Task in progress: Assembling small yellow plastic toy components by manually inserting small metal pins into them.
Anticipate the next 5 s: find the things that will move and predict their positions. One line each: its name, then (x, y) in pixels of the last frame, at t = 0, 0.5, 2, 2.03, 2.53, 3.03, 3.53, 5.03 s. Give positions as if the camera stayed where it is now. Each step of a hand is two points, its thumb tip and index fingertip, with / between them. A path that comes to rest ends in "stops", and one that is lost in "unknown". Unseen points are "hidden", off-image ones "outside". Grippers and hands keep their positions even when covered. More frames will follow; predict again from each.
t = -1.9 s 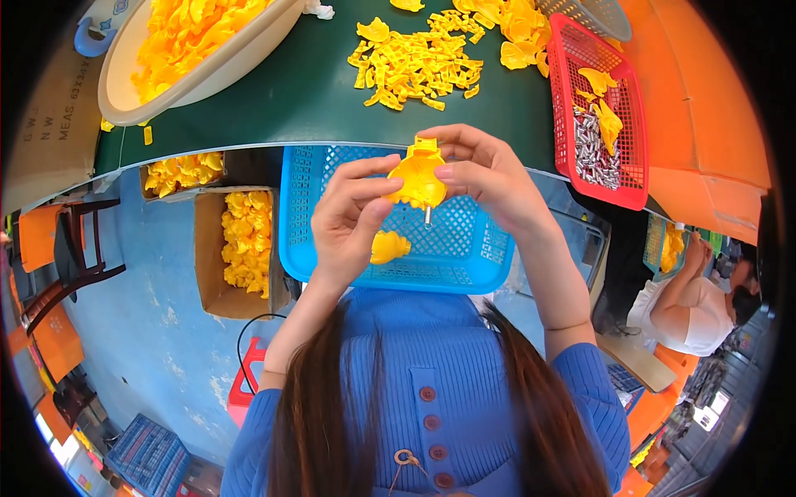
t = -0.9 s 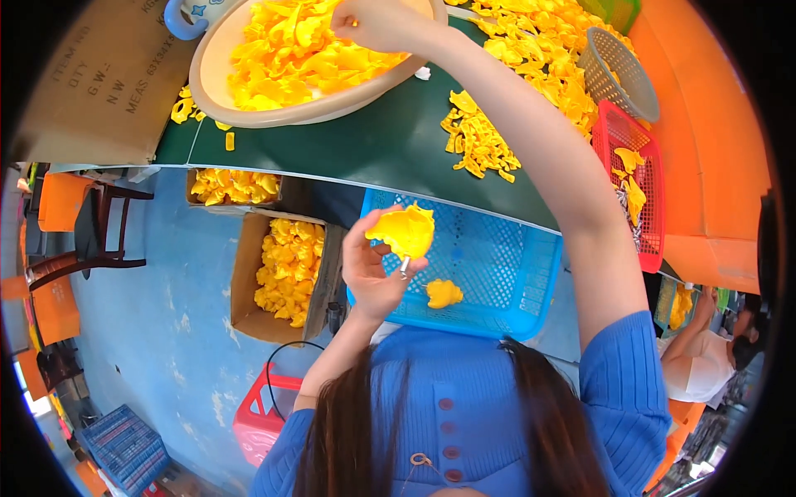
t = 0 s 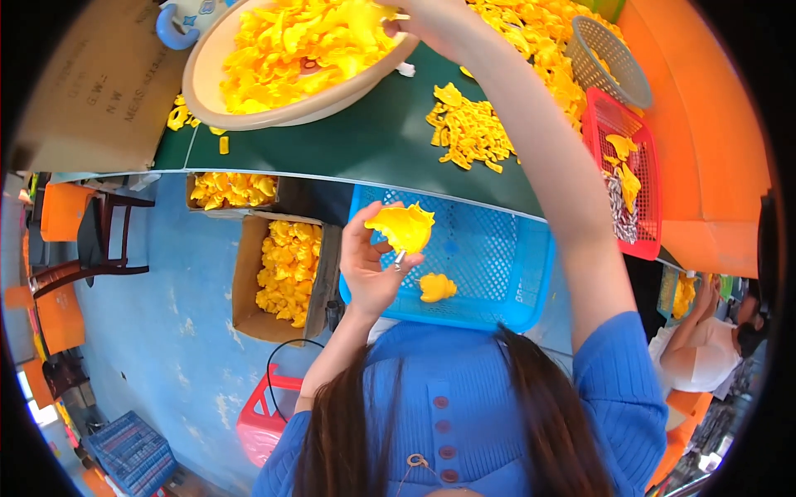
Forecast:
yellow toy body shell with metal pin: (404, 227) (458, 216) (470, 235) (470, 235) (470, 236) (469, 236) (469, 238) (485, 248)
yellow toy cover shell: (377, 17) (521, 189) (478, 222) (478, 222) (478, 225) (477, 225) (475, 228) (487, 243)
left hand: (424, 258)/(376, 203) (468, 249)/(430, 183) (481, 261)/(455, 206) (481, 261)/(455, 206) (480, 259)/(455, 203) (480, 261)/(453, 204) (479, 263)/(453, 206) (480, 268)/(468, 225)
right hand: (374, 1)/(368, 4) (534, 205)/(543, 196) (480, 245)/(485, 210) (480, 244)/(485, 211) (479, 247)/(485, 212) (479, 245)/(484, 214) (478, 251)/(482, 218) (488, 275)/(501, 230)

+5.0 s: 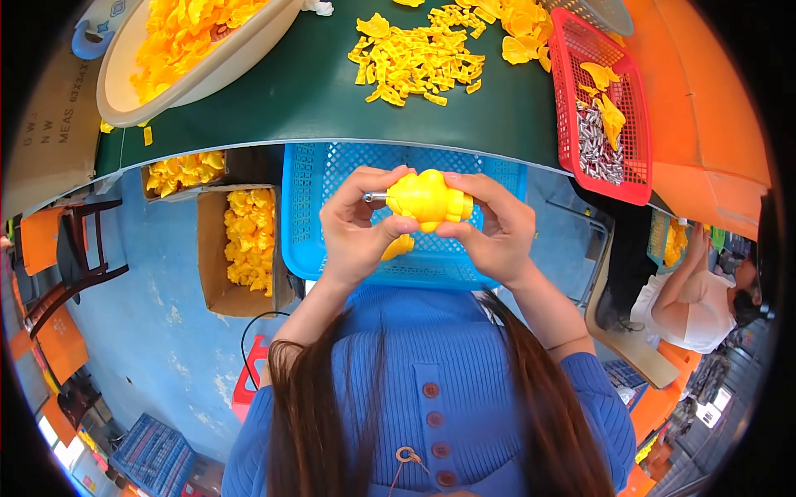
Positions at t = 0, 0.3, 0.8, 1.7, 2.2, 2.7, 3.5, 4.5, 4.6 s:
yellow toy body shell with metal pin: (427, 200) (431, 194) (428, 218) (425, 245) stops
yellow toy cover shell: (429, 194) (434, 189) (431, 215) (424, 241) stops
yellow toy body shell: hidden hidden hidden outside (347, 179) (360, 184) (386, 207) stops
small yellow plastic clip: hidden hidden hidden hidden (433, 97) (433, 147) (411, 163) (387, 186) (387, 186)
left hand: (421, 225)/(403, 173) (426, 224)/(413, 176) (418, 239)/(405, 223) (384, 203)/(378, 173) (339, 166)/(353, 145) (328, 161)/(371, 147) (354, 166)/(412, 175) (354, 165)/(406, 200) (355, 166)/(406, 201)
right hand: (436, 231)/(447, 175) (457, 212)/(451, 166) (433, 190)/(434, 183) outside (428, 126)/(438, 105) (432, 162)/(436, 151) (424, 171)/(424, 160) (414, 206)/(399, 193) (414, 207)/(399, 194)

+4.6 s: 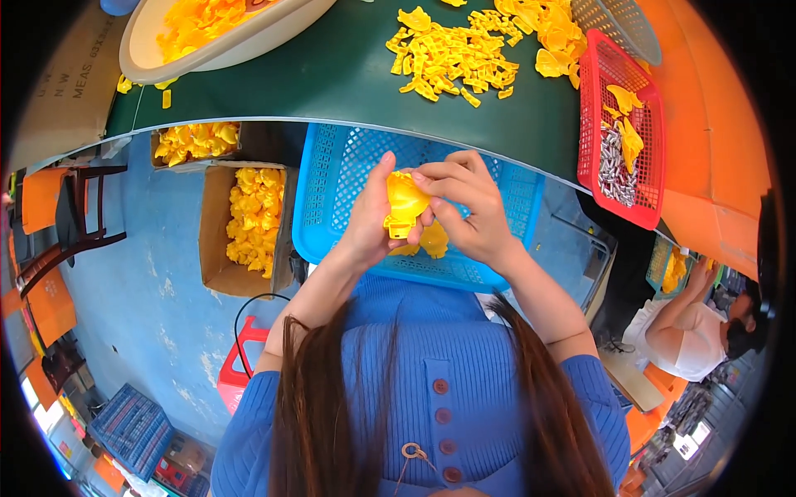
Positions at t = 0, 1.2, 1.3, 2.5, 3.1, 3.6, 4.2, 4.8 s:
yellow toy body shell: (404, 203) (491, 210) (482, 204) (460, 213) (461, 216) (452, 192) (448, 197) (415, 181)
small metal pin: hidden hidden hidden (482, 177) (483, 195) (483, 187) (478, 193) (456, 179)
left hand: (382, 154)/(429, 195) (485, 247)/(482, 159) (477, 237)/(474, 157) (451, 240)/(471, 170) (433, 219)/(467, 182) (455, 207)/(457, 157) (432, 194)/(453, 170) (403, 182)/(420, 156)
right hand: (437, 201)/(424, 187) (536, 228)/(537, 204) (571, 205)/(572, 188) (502, 190)/(498, 170) (499, 204)/(493, 194) (498, 201)/(493, 189) (488, 204)/(488, 196) (655, 132)/(651, 127)

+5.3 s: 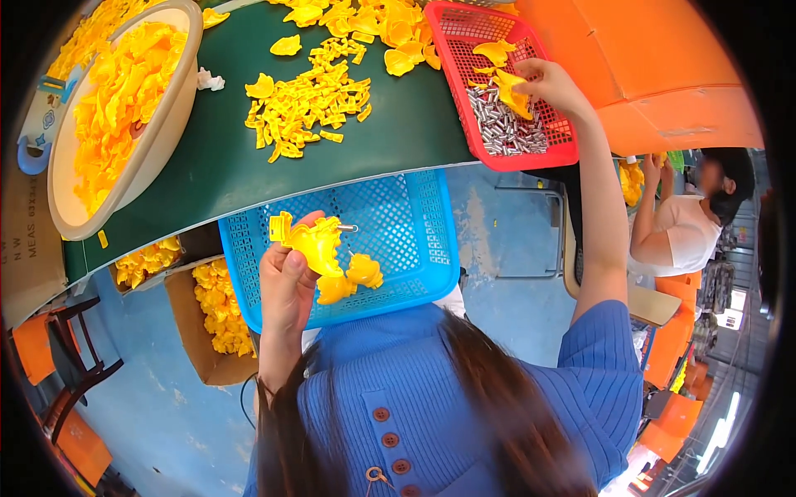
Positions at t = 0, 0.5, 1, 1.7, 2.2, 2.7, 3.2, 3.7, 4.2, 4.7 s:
yellow toy body shell: (313, 244) (313, 245) (314, 246) (315, 245) (318, 246) (328, 243) (308, 248) (307, 246) (329, 239) (298, 246)
small metal pin: (347, 227) (346, 229) (345, 232) (346, 230) (348, 233) (359, 231) (337, 233) (337, 233) (358, 227) (325, 234)
bunch of yellow plastic shells: (495, 52) (495, 52) (477, 60) (490, 32) (494, 31) (384, 26) outside hidden hidden hidden
yellow plastic shell piece: hidden (514, 101) (514, 101) (514, 101) (514, 101) (514, 101) (514, 101) (514, 101) (497, 36) hidden
left hand: (294, 253)/(314, 218) (293, 252)/(316, 221) (295, 252)/(311, 221) (300, 250)/(312, 219) (306, 254)/(317, 224) (313, 252)/(325, 221) (295, 252)/(310, 224) (293, 253)/(308, 225) (320, 244)/(332, 218) (287, 254)/(300, 229)
right hand: (521, 89)/(519, 71) (528, 51)/(522, 33) (474, 40)/(487, 39) (499, 41)/(498, 38) (517, 35)/(507, 32) (407, 17)/(398, 21) outside (478, 39)/(476, 24) (503, 38)/(499, 38) outside

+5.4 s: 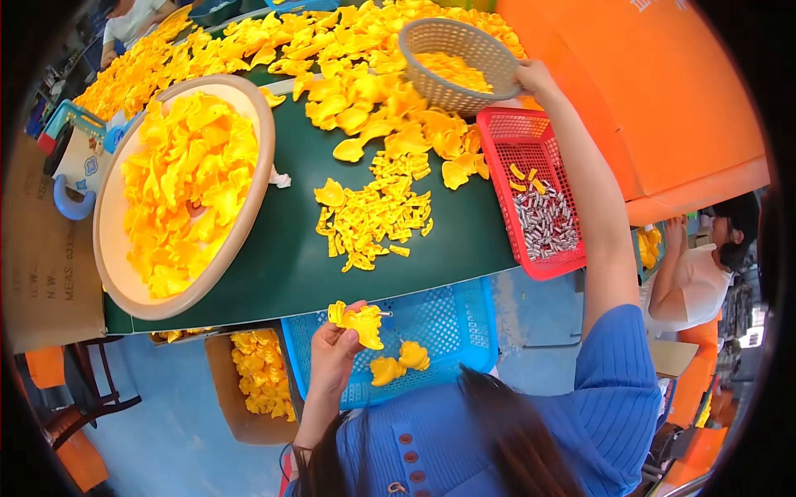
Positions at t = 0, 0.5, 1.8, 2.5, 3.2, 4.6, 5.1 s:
yellow toy body shell: (361, 323) (351, 329) (343, 306) (338, 320) (282, 329) (311, 289) (303, 296)
small metal pin: (386, 313) (383, 317) (373, 291) (369, 306) (309, 322) (339, 273) (334, 280)
gray colander of small yellow parts: (461, 66) (405, 66) stops
handful of yellow plastic shells: hidden hidden (461, 34) (550, 104) (534, 177) stops
handful of yellow plastic shells: hidden hidden hidden hidden (492, 32) (469, 36) (514, 48)
left hand: (355, 331)/(361, 306) (348, 342)/(352, 302) (337, 315)/(343, 284) (326, 336)/(339, 289) (262, 339)/(282, 304) (296, 296)/(305, 267) (284, 301)/(300, 267)
right hand: (512, 74)/(509, 71) (478, 32)/(487, 31) (437, 44)/(445, 29) (541, 123)/(547, 90) (479, 38)/(503, 26) (436, 45)/(439, 49) (499, 46)/(499, 42)

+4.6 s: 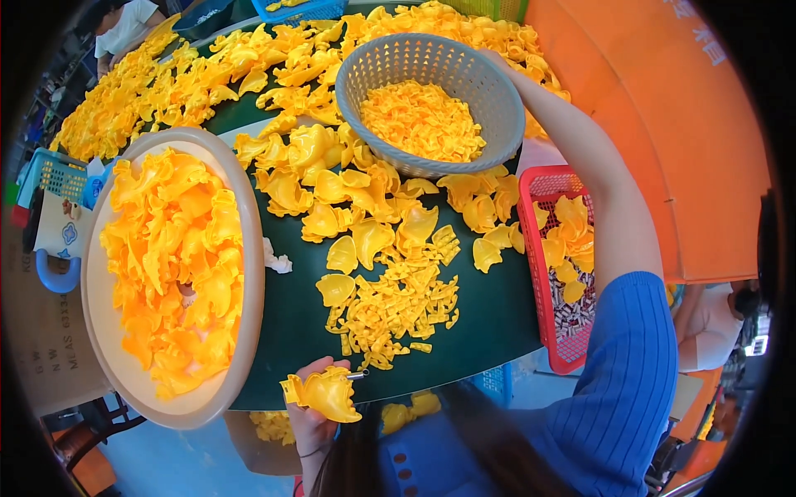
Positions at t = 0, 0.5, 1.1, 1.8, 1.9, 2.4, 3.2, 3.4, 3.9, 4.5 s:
yellow toy body shell: (326, 394) (319, 401) (326, 411) (346, 394) (343, 395) (355, 408) (456, 446) (457, 449) (437, 442) (442, 449)
small metal pin: (356, 375) (350, 383) (358, 393) (379, 379) (376, 378) (390, 393) (472, 454) (472, 455) (463, 435) (469, 441)
handful of yellow plastic shells: (495, 52) (559, 81) (563, 225) stops
handful of yellow plastic shells: hidden hidden hidden hidden hidden (540, 76) (592, 269) (606, 274) stops
left hand: (313, 415)/(317, 358) (300, 418)/(312, 361) (311, 440)/(320, 367) (341, 422)/(341, 359) (339, 421)/(341, 359) (347, 432)/(354, 372) (454, 456)/(462, 434) (455, 459)/(463, 437) (433, 456)/(443, 419) (438, 468)/(445, 422)
right hand: (457, 61)/(459, 64) (540, 76)/(539, 68) (550, 155)/(549, 114) (476, 88)/(470, 82) (477, 90)/(472, 78) (528, 67)/(530, 54) (566, 264)/(566, 227) (561, 275)/(558, 240) (575, 289)/(578, 275) (579, 294)/(580, 292)

